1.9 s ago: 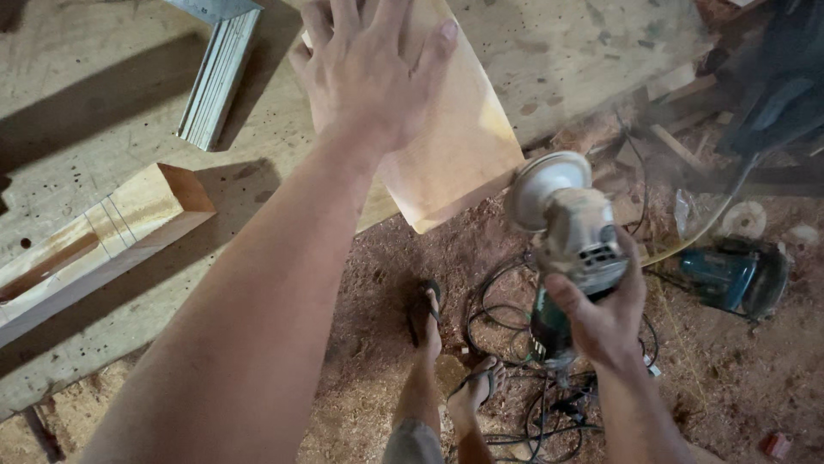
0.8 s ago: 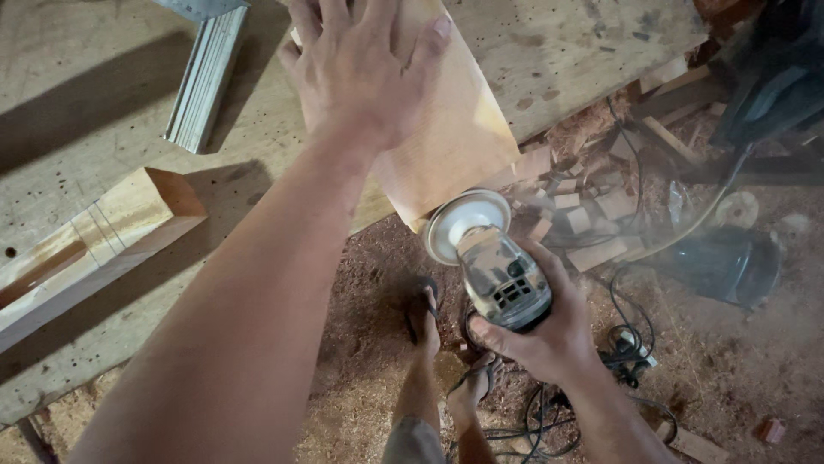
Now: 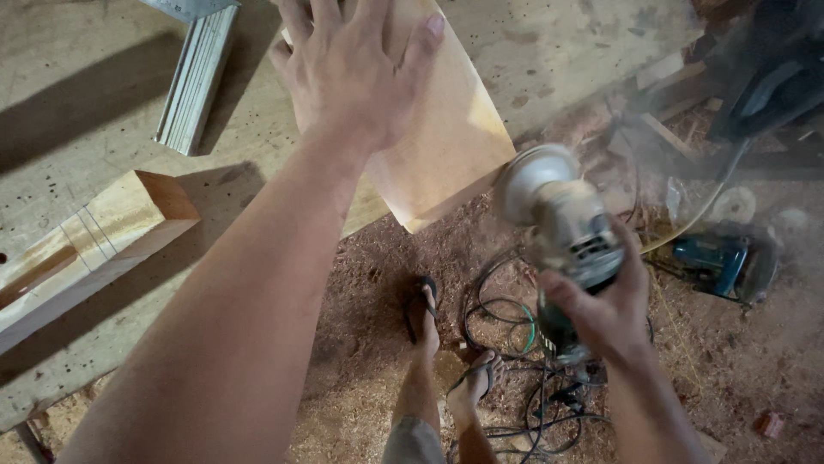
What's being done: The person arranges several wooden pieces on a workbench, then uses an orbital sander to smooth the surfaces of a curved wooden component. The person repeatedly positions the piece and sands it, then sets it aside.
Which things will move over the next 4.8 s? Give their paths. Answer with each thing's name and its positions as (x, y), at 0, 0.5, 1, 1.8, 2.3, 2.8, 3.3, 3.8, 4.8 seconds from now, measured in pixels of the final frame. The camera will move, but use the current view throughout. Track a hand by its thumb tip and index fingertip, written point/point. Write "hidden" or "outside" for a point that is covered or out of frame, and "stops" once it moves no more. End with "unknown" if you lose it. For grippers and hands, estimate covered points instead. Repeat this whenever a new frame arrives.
green angle grinder with sanding disc: (569, 245) (469, 282) (475, 275) (530, 249) (574, 249) (460, 287) (512, 253) (538, 250) (527, 248)
right hand: (548, 287)/(577, 213) (461, 341)/(502, 256) (460, 337)/(503, 250) (512, 312)/(551, 228) (548, 291)/(576, 221) (456, 354)/(490, 260) (494, 318)/(532, 230) (511, 312)/(552, 234) (507, 310)/(552, 226)

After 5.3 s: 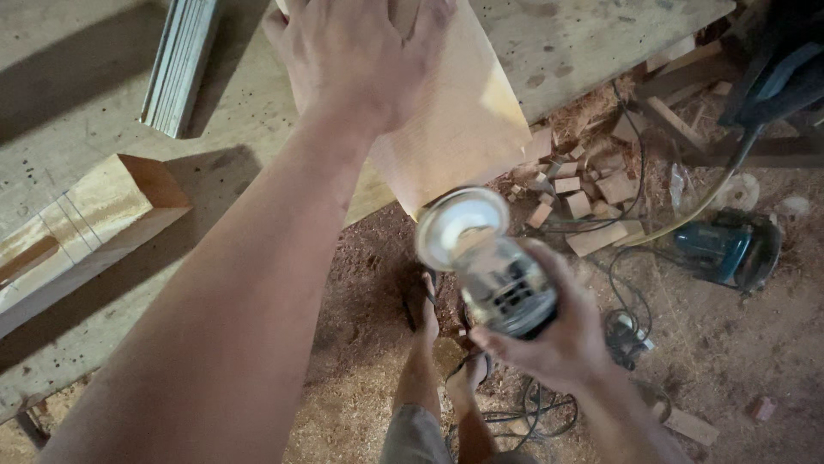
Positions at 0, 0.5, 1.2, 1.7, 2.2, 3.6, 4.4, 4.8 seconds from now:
green angle grinder with sanding disc: (496, 271) (478, 273) (588, 237) (469, 280) (519, 256) (633, 407) (607, 345) (585, 308)
wide curved wooden piece with tenons: (430, 93) (430, 95) (431, 97) (434, 93) (430, 98) (498, 128) (447, 103) (438, 86)
right hand: (474, 333)/(517, 244) (466, 345)/(504, 243) (557, 280)/(598, 207) (456, 347)/(498, 252) (497, 321)/(547, 232) (606, 428)/(639, 396) (598, 378)/(631, 331) (571, 364)/(605, 286)

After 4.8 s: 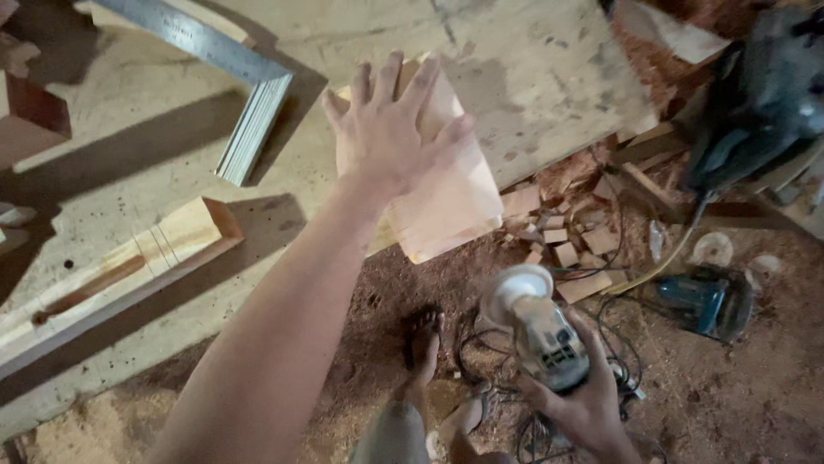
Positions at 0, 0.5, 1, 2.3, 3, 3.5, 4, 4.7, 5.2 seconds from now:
green angle grinder with sanding disc: (542, 335) (509, 307) (490, 290) (488, 275) (514, 265) (500, 267) (501, 264) (468, 280) (505, 261)
wide curved wooden piece with tenons: (418, 161) (427, 147) (431, 142) (425, 140) stops
left hand: (471, 123)/(430, 55) (467, 98)/(425, 38) (452, 75)/(424, 42) (443, 76)/(417, 45) (441, 72)/(414, 36) (436, 75)/(411, 29) (438, 72)/(405, 46) stops
right hand: (526, 380)/(562, 318) (494, 354)/(534, 288) (469, 337)/(516, 275) (466, 323)/(511, 259) (493, 309)/(537, 254) (485, 318)/(518, 252) (485, 318)/(516, 250) (451, 333)/(496, 261) (495, 323)/(530, 242)

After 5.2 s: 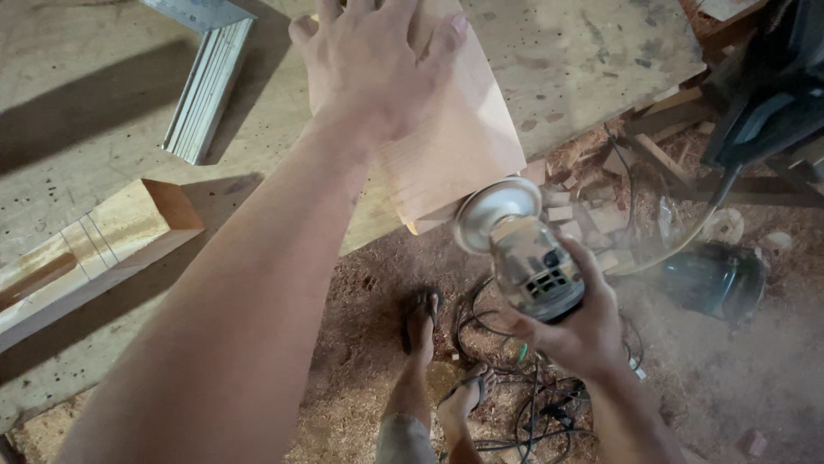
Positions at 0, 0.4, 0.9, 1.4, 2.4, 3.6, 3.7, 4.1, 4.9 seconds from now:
green angle grinder with sanding disc: (527, 255) (563, 260) (467, 282) (465, 280) (520, 256) (552, 265) (523, 274) (460, 293) (598, 262)
left hand: (452, 26)/outside (454, 24)/(416, 6) (455, 20)/(412, 0) (449, 19)/outside (446, 27)/(406, 9) (446, 25)/(402, 15) (447, 25)/(405, 17) (449, 29)/(408, 18) (447, 35)/outside
right hand: (516, 328)/(556, 232) (578, 282)/(569, 227) (447, 341)/(499, 260) (447, 341)/(494, 255) (509, 331)/(548, 233) (530, 311)/(560, 236) (495, 321)/(526, 255) (449, 359)/(489, 262) (574, 297)/(627, 238)

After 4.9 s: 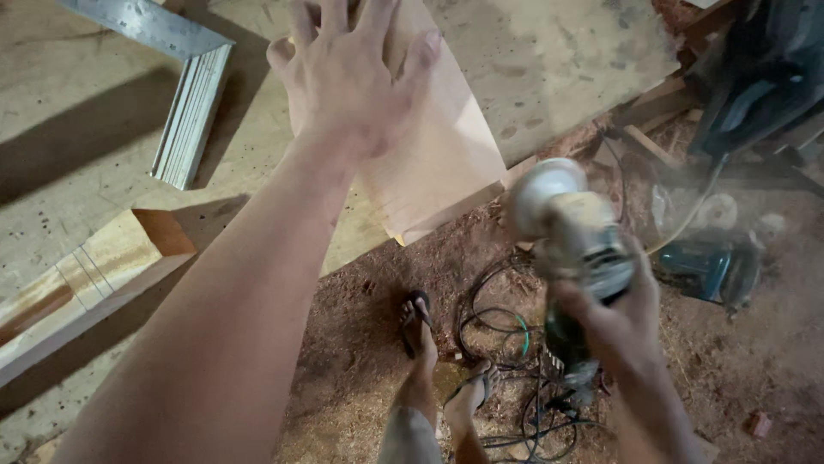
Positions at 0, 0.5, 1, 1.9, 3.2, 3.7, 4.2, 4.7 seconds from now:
green angle grinder with sanding disc: (577, 258) (698, 368) outside outside outside stops
wide curved wooden piece with tenons: (409, 126) (439, 63) (439, 63) (495, 39) outside outside hidden hidden
left hand: (423, 47)/outside (514, 157)/(507, 79) (667, 415)/(712, 366) (480, 88)/(421, 102) outside/(114, 93) outside outside outside
right hand: (556, 292)/(606, 232) (744, 376)/(692, 346) outside/(823, 202) outside (361, 88)/(379, 34) outside outside unknown

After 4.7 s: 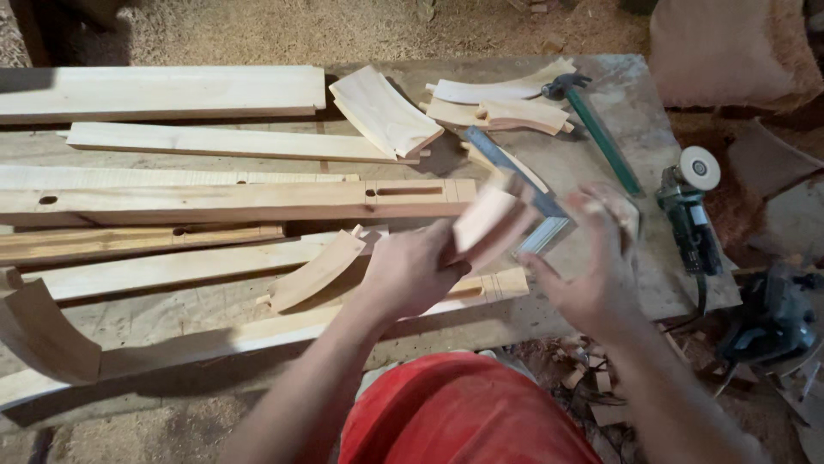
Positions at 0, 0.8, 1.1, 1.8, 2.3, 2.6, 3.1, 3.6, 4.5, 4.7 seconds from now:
wide curved wooden piece with tenons: (487, 226) (478, 226) (466, 239) (462, 235) (466, 230) (472, 230) (466, 225) (451, 223) (441, 228) (443, 230)
left hand: (465, 269)/(450, 238) (441, 263)/(438, 241) (439, 264)/(434, 241) (436, 267)/(432, 242) (440, 269)/(433, 251) (444, 269)/(435, 251) (444, 269)/(431, 253) (423, 298)/(399, 267) (416, 298)/(398, 273) (415, 298)/(398, 274)
right hand: (517, 259)/(569, 192) (497, 257)/(500, 226) (481, 264)/(482, 234) (479, 262)/(484, 233) (481, 262)/(485, 228) (510, 103)/(508, 82) (404, 187)/(447, 210) (411, 185)/(446, 203) (425, 187)/(457, 211) (428, 191)/(458, 210)

